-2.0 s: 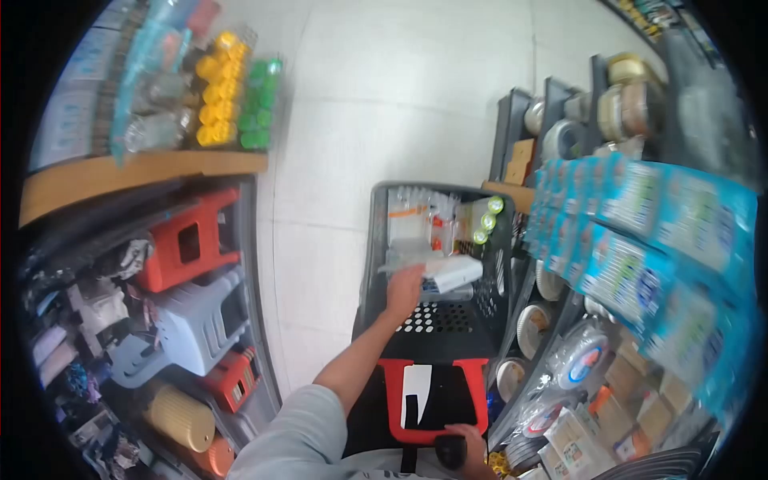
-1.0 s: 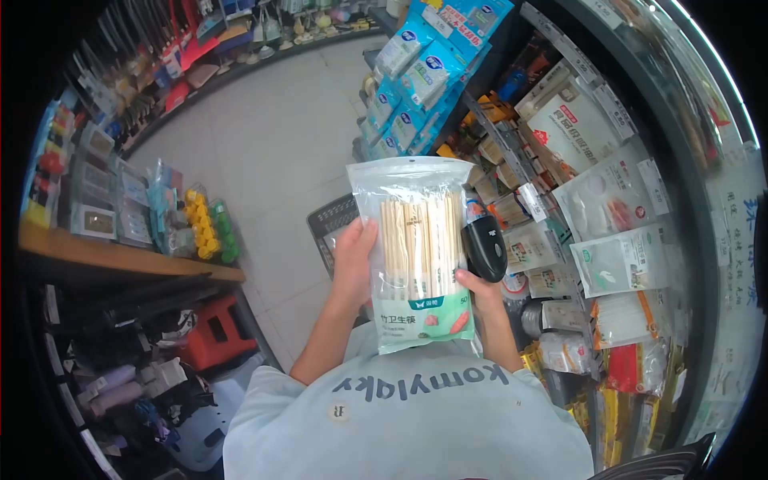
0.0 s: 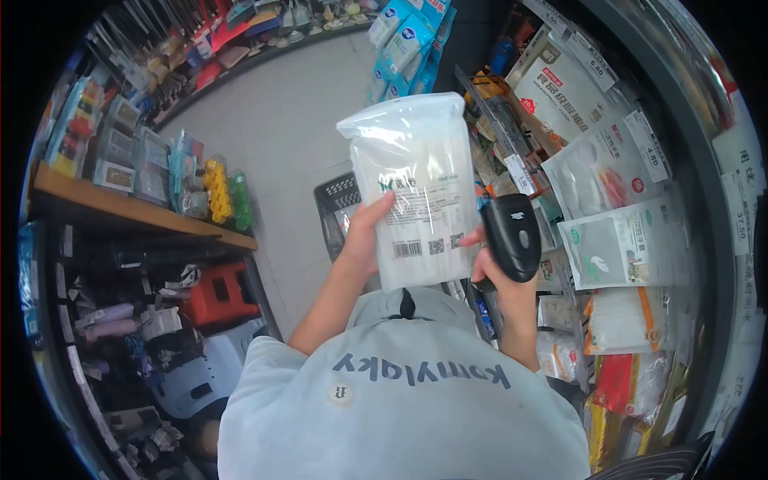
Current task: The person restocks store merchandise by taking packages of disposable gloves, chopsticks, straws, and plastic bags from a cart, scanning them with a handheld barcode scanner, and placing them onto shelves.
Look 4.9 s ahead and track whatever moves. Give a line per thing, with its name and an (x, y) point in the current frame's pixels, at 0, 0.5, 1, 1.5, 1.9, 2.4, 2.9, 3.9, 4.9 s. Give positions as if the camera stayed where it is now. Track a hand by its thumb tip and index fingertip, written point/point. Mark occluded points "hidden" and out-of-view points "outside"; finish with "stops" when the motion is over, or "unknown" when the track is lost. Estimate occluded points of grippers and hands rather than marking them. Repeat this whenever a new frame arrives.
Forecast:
green and clear pack of chopsticks: (416, 192) (385, 160) (385, 156) (450, 189) (470, 238) (500, 292) (503, 291) (520, 306) (528, 315)
black handheld barcode scanner: (511, 236) (444, 282) (451, 275) (500, 253) (498, 251) (510, 269) (522, 288) (542, 330) (552, 328)
left hand: (389, 192)/(408, 184) (363, 161)/(384, 150) (370, 161)/(384, 149) (435, 222)/(439, 194) (471, 233)/(474, 202) (471, 197)/(479, 192) (493, 193)/(495, 192) (525, 295)/(527, 295) (533, 298)/(534, 296)
right hand: (475, 255)/(477, 232) (431, 304)/(435, 283) (435, 291)/(439, 272) (475, 270)/(493, 224) (484, 278)/(476, 249) (503, 297)/(468, 272) (506, 293)/(476, 272) (527, 325)/(546, 312) (541, 326)/(556, 318)

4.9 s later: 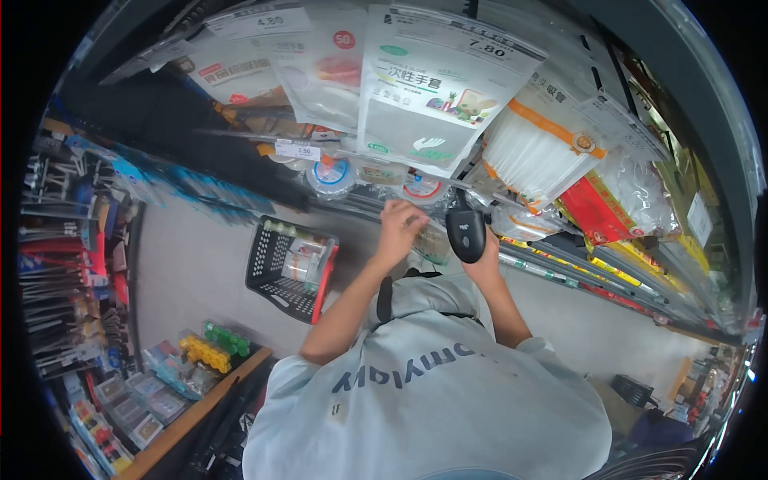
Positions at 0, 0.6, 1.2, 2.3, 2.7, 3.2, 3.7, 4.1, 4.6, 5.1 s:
green and clear pack of chopsticks: (432, 244) (438, 201) (439, 196) (438, 195) (439, 197) (439, 197) (437, 195) (447, 183) (428, 180) (428, 180)
black handheld barcode scanner: (466, 233) (464, 219) (475, 207) (475, 211) (470, 223) (473, 217) (469, 210) (469, 208) (445, 242) (330, 264)
left hand: (425, 222)/(424, 219) (436, 180)/(435, 165) (423, 177)/(420, 164) (419, 170)/(421, 161) (413, 176)/(418, 169) (419, 172)/(420, 164) (421, 161)/(417, 151) (418, 151)/(414, 144) (430, 175)/(416, 162) (312, 245)/(314, 243)
right hand: (453, 242)/(461, 221) (466, 230)/(460, 207) (462, 224)/(466, 205) (464, 218)/(468, 192) (461, 228)/(468, 195) (462, 225)/(471, 193) (455, 219)/(475, 186) (456, 215)/(479, 182) (445, 256)/(445, 231) (336, 275)/(318, 249)

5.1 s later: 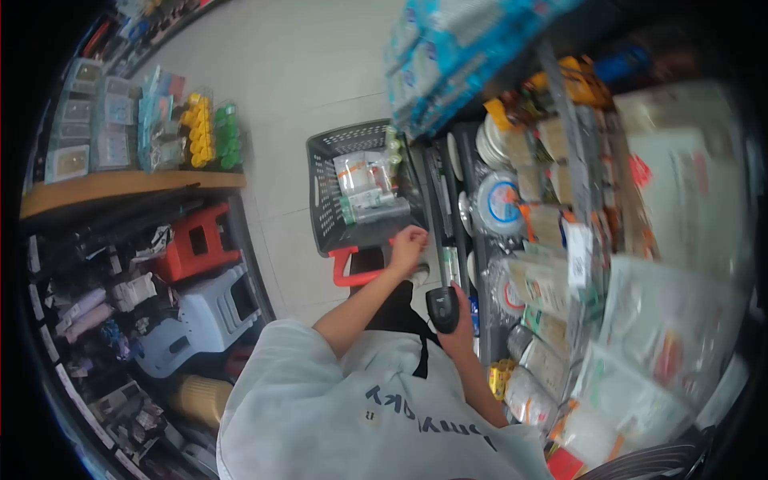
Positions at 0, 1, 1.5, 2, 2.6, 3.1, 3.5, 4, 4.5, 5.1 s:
black handheld barcode scanner: (443, 308) (426, 279) (420, 267) (452, 257) (430, 449) outside (478, 477) outside outside outside
white and orange pack of straws: (356, 175) (361, 188) (340, 164) (348, 261) (397, 349) (433, 386) (495, 396) (515, 412) (513, 412) (506, 414)
left hand: (426, 237)/(427, 235) (350, 168)/(341, 167) (355, 167)/(351, 162) (324, 263)/(306, 247) (398, 399)/(370, 349) (402, 432)/(426, 399) (473, 454)/(491, 415) (501, 467)/(519, 432) (499, 467)/(516, 432) (482, 466)/(511, 433)
right hand: (433, 319)/(452, 286) (388, 250)/(398, 240) (404, 270)/(414, 257) (425, 282)/(428, 259) (405, 446)/(424, 437) outside/(438, 468) outside/(468, 469) outside outside outside

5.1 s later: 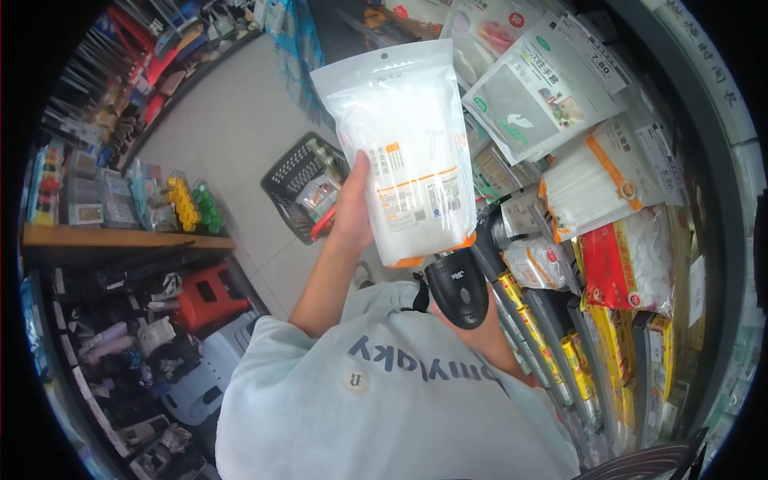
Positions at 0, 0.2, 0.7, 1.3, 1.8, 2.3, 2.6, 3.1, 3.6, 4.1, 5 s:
black handheld barcode scanner: (457, 288) (458, 288) (467, 287) (491, 300) (511, 306) (556, 303) (628, 280) (664, 250) (662, 246) (661, 243) (658, 227)
white and orange pack of straws: (402, 156) (407, 162) (390, 159) (420, 172) (446, 184) (525, 234) (558, 226) (579, 201) (578, 203) (582, 201) (576, 198)
left hand: (363, 152)/(397, 146) (359, 157)/(397, 149) (341, 157)/(380, 148) unknown
right hand: (434, 307)/(440, 285) (438, 304)/(442, 280) (438, 305)/(448, 283) (459, 314)/(469, 294) (484, 310)/(513, 265) (531, 308)/(557, 270) (601, 278)/(621, 245) (641, 240)/(649, 231) (640, 235)/(646, 228) (639, 233)/(647, 227) (633, 215)/(642, 212)

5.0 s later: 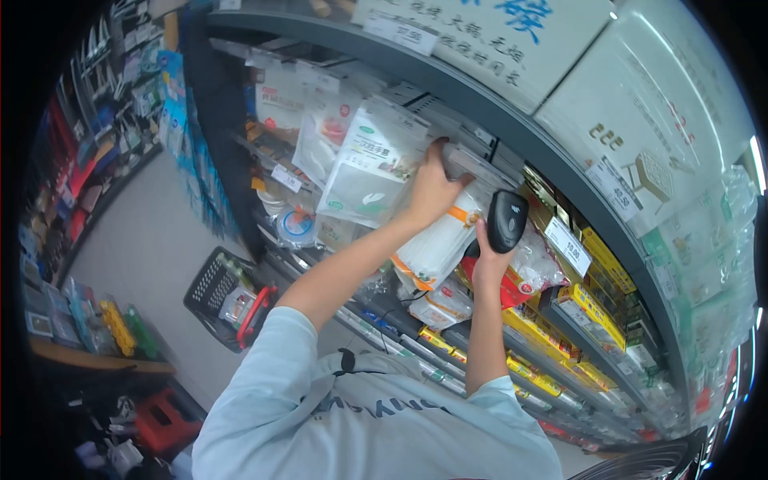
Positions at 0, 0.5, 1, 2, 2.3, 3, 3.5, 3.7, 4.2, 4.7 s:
black handheld barcode scanner: (506, 220) (342, 321) (247, 304) (254, 288) (251, 281) (173, 242) (187, 186) (210, 180) (275, 229) (253, 245)
white and orange pack of straws: (236, 305) (236, 305) (236, 305) (239, 313) (237, 309) (145, 273) (168, 206) (175, 189) (203, 182) (204, 197)
left hand: (468, 176)/(442, 139) (394, 279)/(397, 240) (259, 284)/(257, 282) (228, 311)/(224, 320) (227, 309)/(229, 314) (129, 218)/(129, 219) (145, 228)/(153, 220) (158, 213)/(162, 206) (206, 203)/(202, 198) (196, 222)/(196, 211)
right hand: (478, 222)/(488, 216) (318, 310)/(359, 278) (250, 309)/(243, 291) (253, 291)/(255, 289) (249, 288)/(250, 285) (163, 264)/(169, 253) (171, 209)/(180, 196) (193, 201)/(202, 188) (264, 254)/(271, 225) (242, 265)/(248, 238)

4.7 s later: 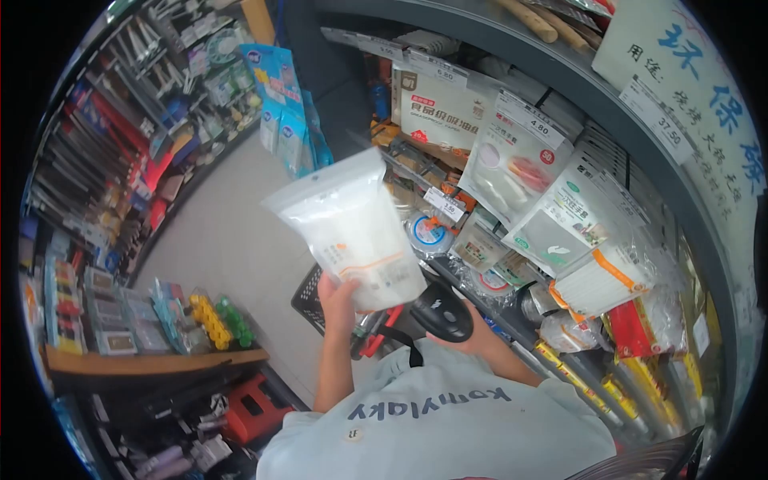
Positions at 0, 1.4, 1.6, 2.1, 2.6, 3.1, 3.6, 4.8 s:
black handheld barcode scanner: (442, 313) (637, 344) (642, 335) (652, 311) (643, 321) (644, 321) (647, 307) (651, 318)
white and orange pack of straws: (354, 236) (671, 349) (676, 335) (672, 325) (675, 315) stops
left hand: (354, 275)/(347, 255) (620, 332)/(646, 308) (621, 329)/(646, 295) (629, 314)/(645, 275) (627, 308)/(642, 275) (629, 307)/(638, 273) (638, 288)/(651, 258) (642, 252)/(643, 242)
right hand: (430, 336)/(434, 305) (627, 341)/(641, 328) (629, 332)/(644, 319) (636, 309)/(645, 301) (632, 314)/(648, 300) (634, 311)/(658, 292) (637, 299)/(659, 281) (641, 305)/(662, 288)

